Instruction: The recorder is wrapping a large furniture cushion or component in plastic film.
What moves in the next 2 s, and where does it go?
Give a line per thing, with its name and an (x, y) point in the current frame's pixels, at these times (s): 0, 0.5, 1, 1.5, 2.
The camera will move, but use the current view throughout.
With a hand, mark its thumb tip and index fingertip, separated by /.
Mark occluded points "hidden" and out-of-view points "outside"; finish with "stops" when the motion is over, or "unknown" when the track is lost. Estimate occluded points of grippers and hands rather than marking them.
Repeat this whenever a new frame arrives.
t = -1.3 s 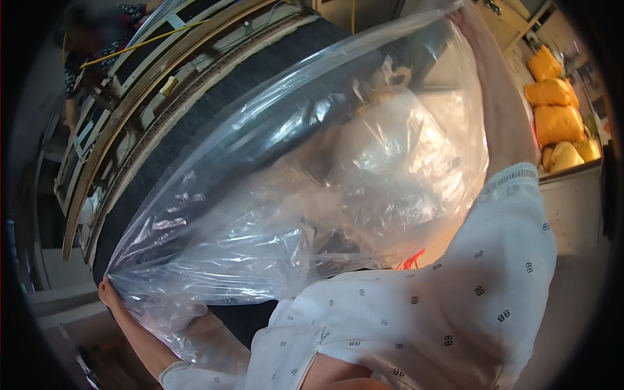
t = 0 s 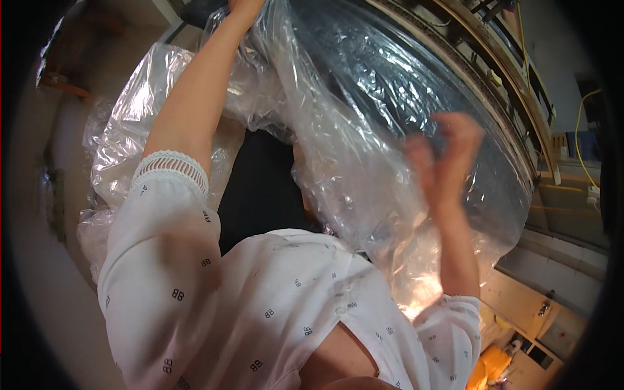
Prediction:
large clear plastic bag: (375, 136) (376, 160) (391, 137) (431, 166) (434, 172)
right hand: (421, 146)/(437, 123) (446, 265)/(439, 264) (491, 275)/(491, 253) (508, 250)/(505, 246) (525, 214)/(528, 219)

